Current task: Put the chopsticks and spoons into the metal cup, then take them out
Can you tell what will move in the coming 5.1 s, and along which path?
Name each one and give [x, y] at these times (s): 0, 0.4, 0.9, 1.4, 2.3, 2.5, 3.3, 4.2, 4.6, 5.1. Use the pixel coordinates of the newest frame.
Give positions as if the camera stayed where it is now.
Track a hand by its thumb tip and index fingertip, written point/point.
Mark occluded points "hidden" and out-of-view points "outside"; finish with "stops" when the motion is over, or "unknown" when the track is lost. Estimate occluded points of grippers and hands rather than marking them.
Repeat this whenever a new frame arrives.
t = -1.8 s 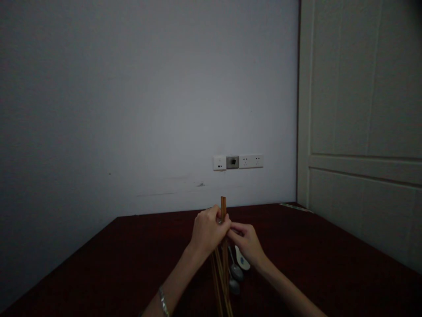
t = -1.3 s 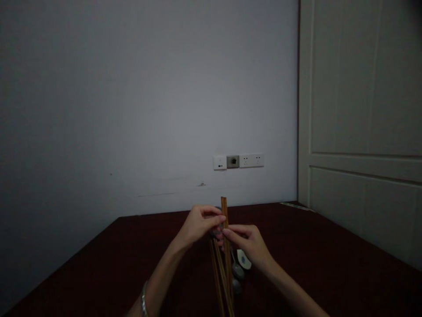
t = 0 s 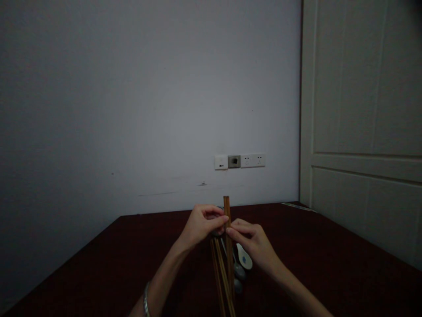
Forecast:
light wooden chopstick pair: [229, 247] [226, 247] [224, 249] [224, 252] [222, 254] [222, 254] [218, 246] [217, 194] [214, 194] [213, 203]
left hand: [230, 218]/[227, 219] [230, 214]/[228, 222] [229, 216]/[228, 223] [228, 218]/[226, 228] [226, 220]/[223, 231] [226, 221]/[221, 234] [223, 214]/[222, 224] [202, 198]/[205, 198] [203, 201]/[206, 207] [204, 203]/[207, 210]
right hand: [229, 230]/[225, 241] [226, 231]/[220, 239] [226, 203]/[222, 196] [223, 205]/[219, 204] [221, 208]/[220, 205] [222, 208]/[221, 207] [226, 226]/[219, 223] [216, 186]/[217, 187] [212, 186]/[213, 187] [212, 198]/[213, 199]

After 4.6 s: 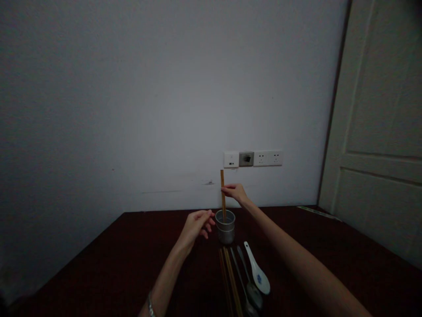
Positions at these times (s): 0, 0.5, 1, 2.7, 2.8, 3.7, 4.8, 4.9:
light wooden chopstick pair: [224, 199] [221, 208] [221, 210] [226, 213] stops
reddish-brown chopstick pair: [225, 286] [225, 286] [225, 286] [225, 286] [225, 286] hidden [231, 252] [232, 252]
left hand: [212, 211]/[215, 217] [214, 213]/[216, 220] [213, 214]/[216, 222] [218, 252]/[219, 254] [218, 257]/[219, 258] unknown
right hand: [221, 189]/[222, 189] [220, 202]/[222, 202] [222, 204]/[223, 204] [238, 209]/[238, 205] [240, 210]/[240, 207] [275, 254]/[271, 247] [232, 250]/[223, 240] [233, 248]/[225, 241]

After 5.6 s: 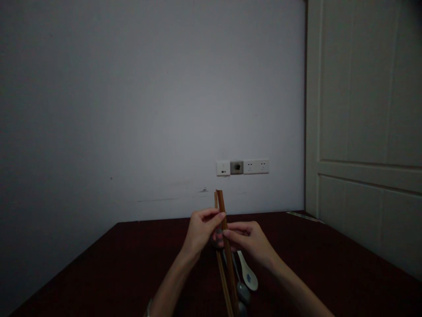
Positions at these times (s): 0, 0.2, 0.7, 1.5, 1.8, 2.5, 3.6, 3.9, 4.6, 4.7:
left hand: [227, 213]/[224, 217] [227, 214]/[224, 218] [229, 217]/[225, 222] [230, 219]/[228, 231] [231, 221]/[230, 230] [229, 217]/[227, 227] [229, 217]/[228, 226] [228, 218]/[228, 226] [228, 220]/[231, 224] [228, 221]/[232, 225]
right hand: [225, 231]/[216, 231] [224, 232]/[217, 232] [223, 235]/[221, 237] [227, 235]/[221, 233] [227, 236]/[220, 235] [226, 229]/[221, 234] [227, 230]/[222, 235] [230, 226]/[224, 218] [225, 200]/[221, 191] [225, 201]/[221, 191]

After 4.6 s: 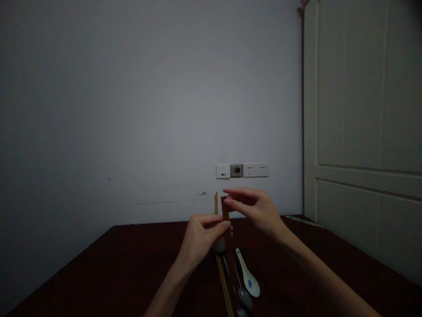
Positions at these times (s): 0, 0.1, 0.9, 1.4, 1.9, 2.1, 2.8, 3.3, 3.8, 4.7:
reddish-brown chopstick pair: [229, 250] [229, 250] [227, 251] [228, 252] [224, 257] [222, 256] [213, 241] [223, 193] [220, 207] [219, 215]
left hand: [230, 222]/[234, 226] [231, 223]/[234, 227] [232, 228]/[234, 232] [232, 230]/[233, 235] [228, 224]/[229, 228] [226, 223]/[226, 226] [215, 220]/[217, 223] [202, 212]/[204, 210] [203, 214]/[205, 214] [206, 216]/[209, 217]
right hand: [228, 202]/[223, 192] [228, 203]/[223, 192] [228, 206]/[223, 203] [227, 208]/[222, 206] [232, 226]/[226, 223] [222, 245]/[216, 244] [212, 238]/[210, 241] [222, 191]/[222, 193] [220, 203]/[220, 204] [219, 215]/[220, 216]

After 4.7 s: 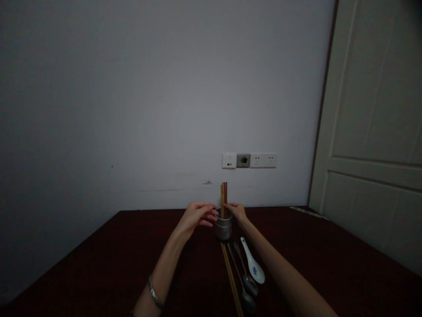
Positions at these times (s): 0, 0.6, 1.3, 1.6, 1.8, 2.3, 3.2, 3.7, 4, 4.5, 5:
light wooden chopstick pair: [231, 280] [231, 280] [231, 280] [233, 291] [231, 288] [230, 288] [231, 243] [233, 244] [237, 246] [236, 250] [236, 252]
left hand: [214, 207]/[216, 208] [219, 221]/[219, 226] [230, 262]/[228, 268] [235, 260]/[232, 262] [231, 258]/[228, 257] [228, 254]/[225, 253] [235, 217]/[231, 218] [238, 217]/[232, 221] [238, 209]/[234, 206] [245, 215]/[239, 225] [244, 215]/[240, 223]
right hand: [224, 205]/[224, 206] [233, 207]/[233, 206] [268, 246]/[262, 242] [269, 249]/[262, 244] [269, 249]/[262, 244] [268, 248]/[262, 244] [236, 238]/[228, 233] [236, 235]/[230, 236] [242, 239]/[234, 239] [239, 242]/[231, 242] [252, 217]/[242, 207]

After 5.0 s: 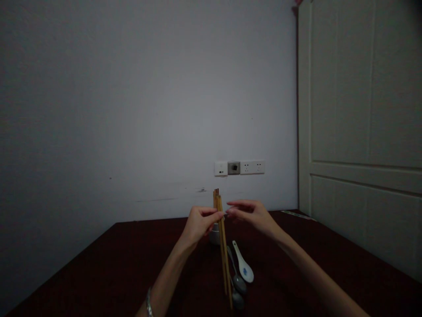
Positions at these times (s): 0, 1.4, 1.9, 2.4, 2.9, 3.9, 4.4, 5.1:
left hand: [225, 212]/[224, 220] [227, 222]/[228, 227] [227, 223]/[228, 228] [227, 223]/[228, 228] [228, 224]/[227, 232] stops
right hand: [231, 213]/[225, 207] [222, 211]/[222, 202] [222, 209]/[223, 201] [223, 210]/[222, 200] [222, 210]/[219, 203] [222, 210]/[218, 204] [222, 210]/[218, 200] [222, 211]/[219, 200]

